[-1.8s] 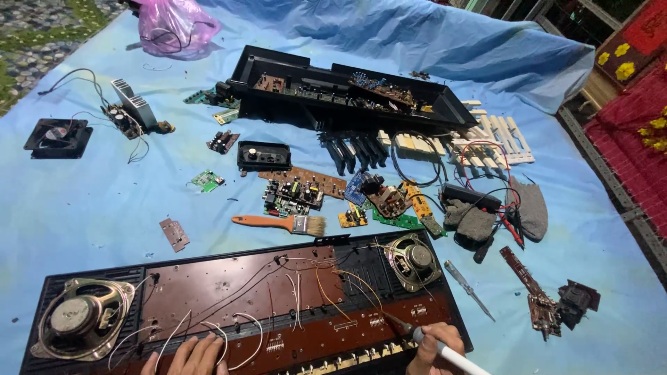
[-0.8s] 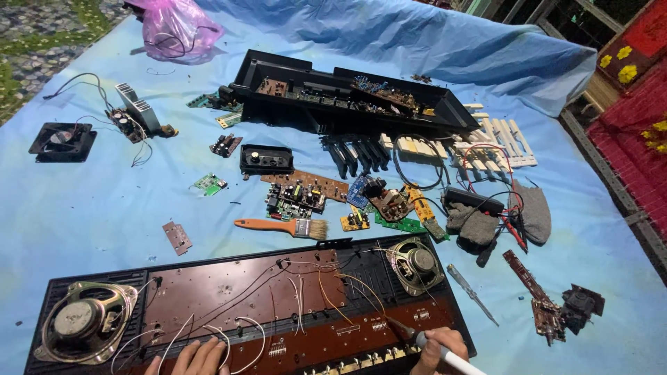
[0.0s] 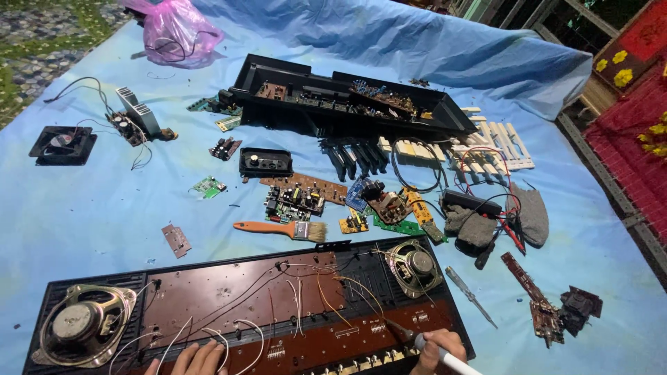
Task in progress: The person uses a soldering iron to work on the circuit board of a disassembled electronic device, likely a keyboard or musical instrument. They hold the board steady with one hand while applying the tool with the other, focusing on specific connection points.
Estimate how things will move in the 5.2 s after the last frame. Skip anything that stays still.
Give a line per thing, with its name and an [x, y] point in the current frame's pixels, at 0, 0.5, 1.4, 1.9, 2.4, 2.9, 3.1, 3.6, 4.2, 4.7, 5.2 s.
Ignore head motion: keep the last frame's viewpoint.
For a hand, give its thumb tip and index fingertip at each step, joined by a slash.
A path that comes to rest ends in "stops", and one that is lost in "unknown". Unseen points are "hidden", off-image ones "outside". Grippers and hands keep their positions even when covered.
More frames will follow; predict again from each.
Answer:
white-handled soldering iron: [443, 355] [447, 358] [444, 356] [389, 307] [377, 301] [375, 302] [374, 302] [375, 301] [377, 300] [438, 358] outside
right hand: [433, 335]/[431, 331] [433, 343]/[428, 339] [426, 342]/[425, 329] [368, 299]/[366, 290] [355, 296]/[356, 288] [355, 296]/[355, 287] [356, 296]/[356, 288] [356, 296]/[357, 288] [357, 293]/[357, 286] [420, 344]/[417, 331] [437, 374]/[433, 360]

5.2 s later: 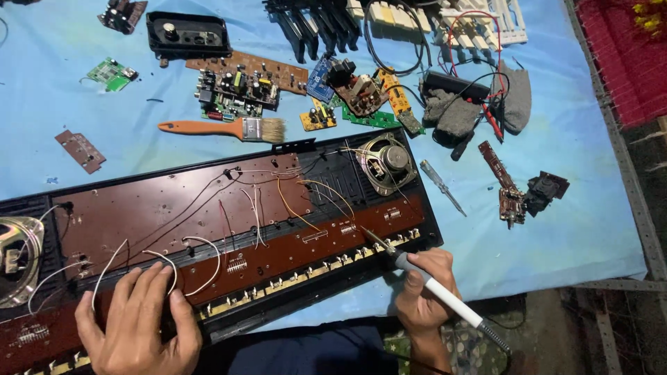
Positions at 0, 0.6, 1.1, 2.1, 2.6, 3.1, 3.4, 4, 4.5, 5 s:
white-handled soldering iron: [429, 282] [427, 280] [429, 276] [430, 265] stops
left hand: [171, 288]/[170, 269] [174, 285]/[171, 267] [172, 287]/[171, 270] [190, 284]/[182, 262] stops
right hand: [416, 273]/[410, 259] [412, 270]/[409, 258] [415, 264]/[409, 256] [422, 249]/[415, 245] [422, 246]/[414, 245] stops

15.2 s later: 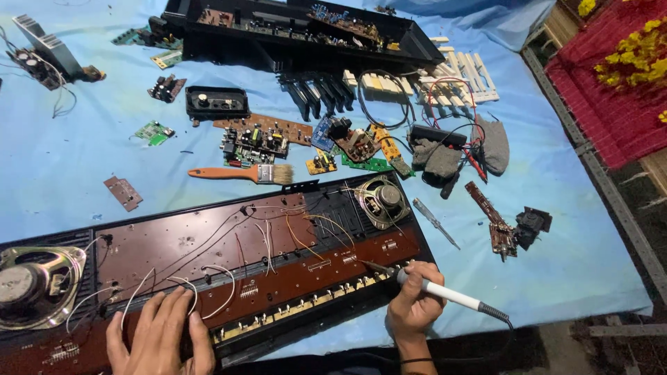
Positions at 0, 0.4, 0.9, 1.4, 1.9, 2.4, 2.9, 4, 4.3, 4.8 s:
white-handled soldering iron: [428, 285] [426, 286] [426, 285] [425, 284] [423, 283] [424, 286] [438, 278] [389, 216] stops
right hand: [418, 275]/[410, 272] [417, 274]/[408, 271] [415, 273]/[407, 270] [413, 271]/[408, 269] [413, 270]/[408, 270] [413, 272]/[406, 270] [424, 264]/[421, 259] [368, 206]/[372, 201] stops

